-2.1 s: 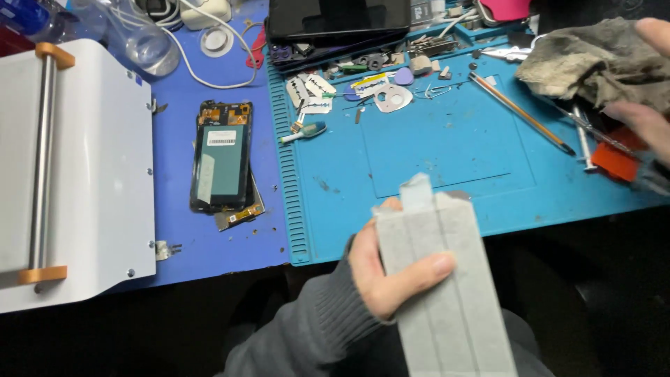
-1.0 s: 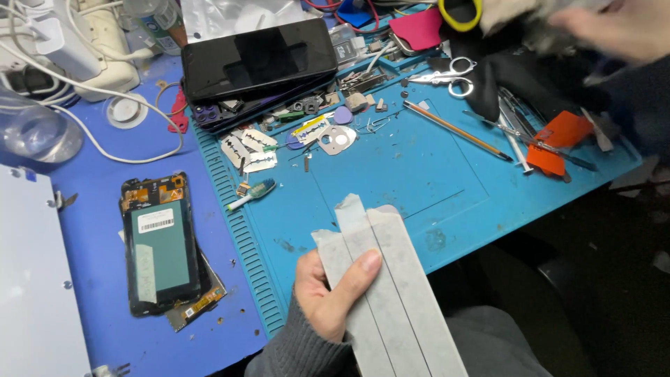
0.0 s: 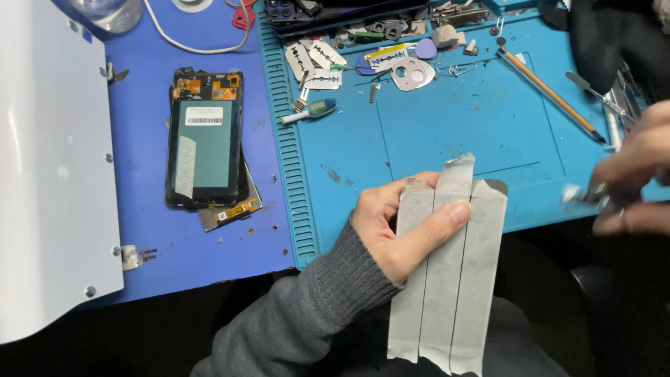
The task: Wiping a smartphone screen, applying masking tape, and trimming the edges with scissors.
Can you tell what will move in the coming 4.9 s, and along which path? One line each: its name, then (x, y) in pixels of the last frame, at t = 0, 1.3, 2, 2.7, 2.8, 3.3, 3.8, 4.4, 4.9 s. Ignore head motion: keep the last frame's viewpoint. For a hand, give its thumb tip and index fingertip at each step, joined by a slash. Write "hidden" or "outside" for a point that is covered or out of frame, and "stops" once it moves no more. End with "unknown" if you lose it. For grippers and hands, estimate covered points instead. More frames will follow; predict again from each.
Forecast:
phone screen covered in masking tape: (445, 272) (458, 288) (460, 244) (455, 279) (452, 281) (454, 293) stops
small silver scissors: (597, 197) (539, 224) (610, 264) (538, 223) (534, 224) (532, 234) (530, 232) (526, 237) (521, 229)
left hand: (461, 210)/(467, 202) (490, 244)/(478, 249) (477, 252)/(460, 248) (485, 247)/(467, 251) (483, 247)/(467, 253) (487, 256)/(454, 269) (482, 253)/(444, 270) (486, 256)/(462, 271) (485, 254)/(453, 271)
right hand: (594, 228)/(594, 207) (545, 265)/(531, 238) (552, 261)/(532, 237) (552, 268)/(531, 250) (555, 273)/(537, 254) (555, 280)/(531, 263) (556, 278)/(542, 255) (562, 287)/(538, 261) (555, 273)/(532, 258)

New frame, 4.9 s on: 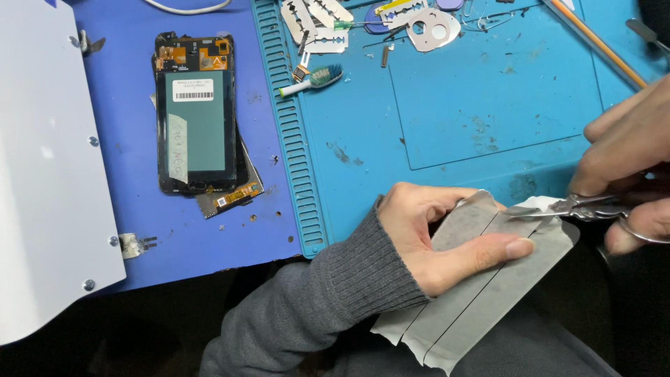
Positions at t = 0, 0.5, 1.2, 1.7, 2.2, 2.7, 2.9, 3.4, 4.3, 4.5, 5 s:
phone screen covered in masking tape: (476, 281) (476, 282) (466, 289) (475, 285) (472, 281) (479, 278) (481, 282) (502, 296) (437, 198) (469, 203) hidden
small silver scissors: (574, 209) (570, 213) (570, 209) (572, 201) (586, 161) (546, 159) (529, 163) (496, 142) (610, 90) (618, 78) (552, 148)
scrap of masking tape: hidden hidden (529, 194) (521, 190) (518, 197) (510, 195) (506, 197) (474, 175) (541, 133) (538, 117) hidden
left hand: (525, 243)/(479, 257) (526, 240)/(469, 257) (526, 242)/(433, 247) (528, 249)/(465, 265) (524, 246)/(483, 265) (523, 242)/(503, 251) (527, 249)/(510, 252) (524, 252)/(463, 264) (369, 154)/(238, 60) (395, 172)/(270, 59) (577, 230)/(620, 200)
right hand: (597, 252)/(571, 232) (592, 250)/(569, 229) (591, 248)/(564, 226) (590, 231)/(560, 225) (619, 209)/(569, 166) (536, 174)/(537, 188) (514, 183)/(506, 185) (496, 149)/(477, 153) (582, 121)/(590, 105) (563, 116)/(580, 100) (510, 174)/(524, 144)

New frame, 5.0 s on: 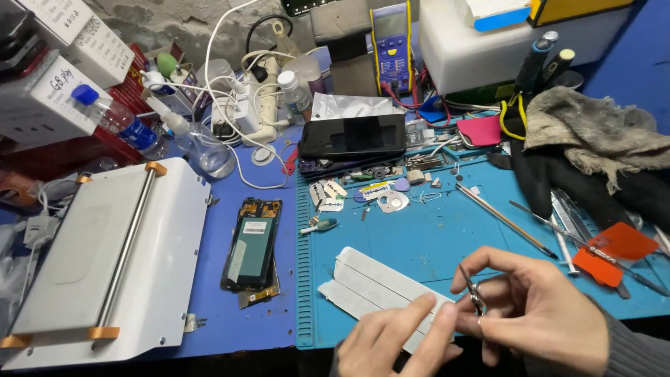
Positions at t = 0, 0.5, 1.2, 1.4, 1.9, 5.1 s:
small silver scissors: (475, 298) (488, 301) (494, 286) (491, 308) (494, 339) hidden
left hand: (453, 330)/(454, 306) (469, 337)/(460, 325) (436, 318)/(445, 306) (443, 310)/(440, 322) (447, 355)/(437, 359) (374, 375)/outside
right hand: (454, 316)/(459, 296) (461, 319)/(475, 299) (456, 307)/(450, 286) (462, 329)/(443, 299) (463, 367)/(444, 325) unknown

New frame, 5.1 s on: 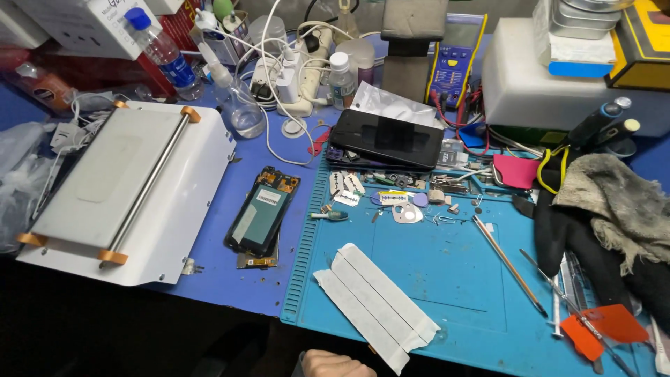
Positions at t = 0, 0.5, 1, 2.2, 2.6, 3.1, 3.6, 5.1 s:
phone screen covered in masking tape: (375, 306) (375, 306) (364, 316) (403, 232) (416, 252) (412, 264) (412, 258) (380, 245)
small silver scissors: hidden hidden hidden (518, 261) (513, 255) (510, 275) (535, 247) (508, 320)
left hand: (379, 354)/outside (389, 343)/(406, 353) (399, 345)/(420, 369) (434, 276)/(442, 279) (445, 289)/(454, 292) (445, 295)/(455, 298) (396, 249)/(431, 263) (417, 274)/(424, 275)

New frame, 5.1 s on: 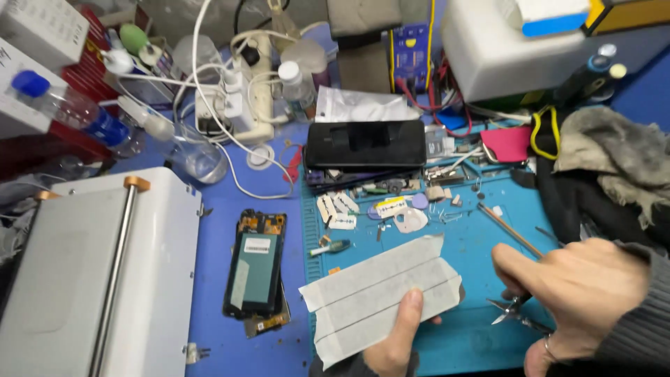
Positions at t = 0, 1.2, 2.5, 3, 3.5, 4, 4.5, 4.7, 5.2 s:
phone screen covered in masking tape: (382, 298) (379, 300) (390, 319) (394, 323) (391, 324) (395, 329) (398, 331) stops
small silver scissors: (515, 312) (501, 279) (460, 291) (459, 293) (459, 290) (465, 293) (469, 291) (471, 291) (488, 295)
left hand: (419, 292)/(425, 288) (417, 294)/(424, 285) (430, 306)/(408, 264) (431, 310)/(409, 267) (432, 312)/(409, 268) (436, 316)/(417, 273) (444, 331)/(426, 273) (444, 335)/(430, 273) (434, 331)/(436, 292)
right hand: outside/(522, 280) (496, 293)/(477, 256) (453, 322)/(480, 297) (450, 321)/(476, 293) (453, 321)/(482, 297) (451, 323)/(484, 300) (454, 321)/(489, 295) (456, 319)/(487, 296) (479, 328)/(505, 305)

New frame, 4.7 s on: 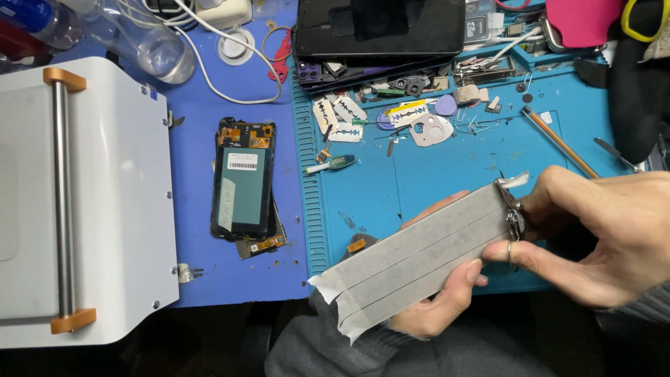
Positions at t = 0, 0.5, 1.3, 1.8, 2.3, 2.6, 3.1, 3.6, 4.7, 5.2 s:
phone screen covered in masking tape: (414, 260) (417, 257) (420, 241) (414, 235) (440, 247) (443, 266) (453, 275) (466, 291) (462, 279) (460, 280)
small silver scissors: (513, 217) (531, 220) (544, 181) (563, 150) (546, 240) (565, 220) (565, 182) (565, 175) (540, 232) (529, 221)
left hand: (472, 268)/(462, 192) (463, 265)/(467, 215) (454, 256)/(471, 226) (445, 247)/(474, 259) (439, 221)/(442, 207) (448, 241)/(464, 201) (460, 250)/(474, 210) (472, 268)/(486, 248) (469, 264)/(481, 223) (467, 264)/(482, 228)
right hand: (487, 248)/(533, 224) (510, 256)/(550, 233) (501, 208)/(528, 182) (513, 185)/(512, 164) (528, 273)/(528, 240) (543, 265)/(543, 223) (521, 229)/(531, 201) (504, 195)/(528, 186) (521, 280)/(561, 249) (521, 259)/(539, 221)

